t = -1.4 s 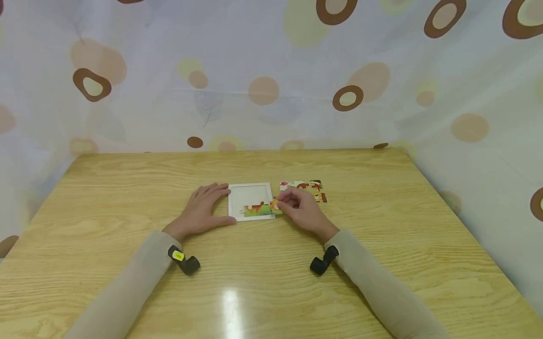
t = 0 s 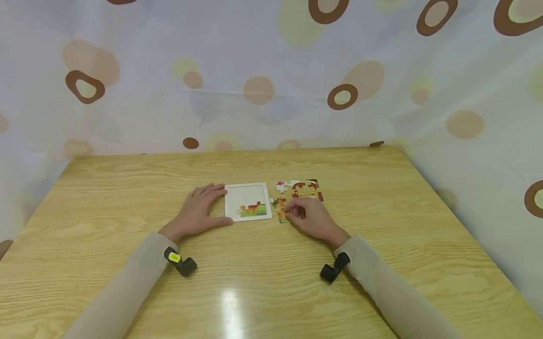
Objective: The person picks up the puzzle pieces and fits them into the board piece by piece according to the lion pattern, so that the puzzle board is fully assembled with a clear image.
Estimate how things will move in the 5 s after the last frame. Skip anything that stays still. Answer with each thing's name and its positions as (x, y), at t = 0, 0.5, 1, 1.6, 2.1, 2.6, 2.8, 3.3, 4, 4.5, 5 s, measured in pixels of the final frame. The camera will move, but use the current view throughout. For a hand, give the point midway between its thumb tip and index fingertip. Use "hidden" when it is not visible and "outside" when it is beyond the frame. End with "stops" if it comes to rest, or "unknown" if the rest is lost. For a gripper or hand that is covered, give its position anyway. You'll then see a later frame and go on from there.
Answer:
orange and green edge puzzle piece: (247, 211) (247, 211) (247, 211) (247, 211) (247, 211) (247, 212) (246, 212) (246, 212) (245, 212) (251, 212) (265, 211)
right hand: (290, 212) (291, 211) (286, 207) (267, 204) (257, 207) (257, 210) (257, 210) (257, 209) (257, 208) (259, 205) (272, 204)

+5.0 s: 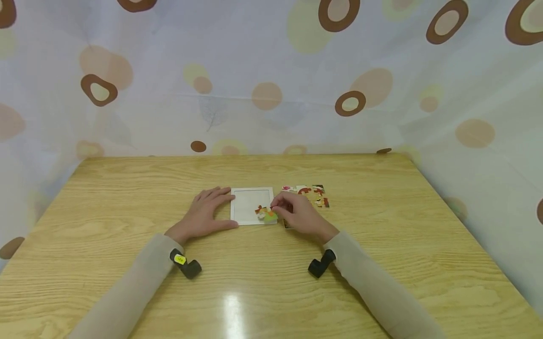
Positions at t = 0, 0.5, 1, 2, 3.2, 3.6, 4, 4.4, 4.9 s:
orange and green edge puzzle piece: (271, 216) (286, 214) (302, 215) (307, 219) hidden hidden hidden hidden hidden
right hand: (278, 208) (295, 207) (309, 208) (316, 213) (284, 206) (276, 209) (271, 211) stops

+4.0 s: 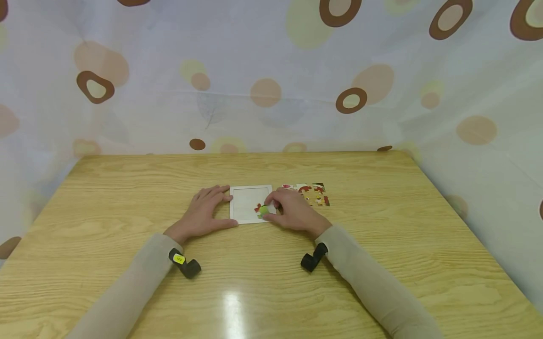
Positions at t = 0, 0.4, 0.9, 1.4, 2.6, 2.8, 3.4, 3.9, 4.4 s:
green and red-brown corner puzzle piece: (262, 210) (263, 211) (263, 210) (265, 209) (323, 215) (324, 215) (325, 214) (326, 214) hidden
right hand: (271, 210) (270, 210) (270, 210) (272, 206) (329, 207) (331, 207) stops

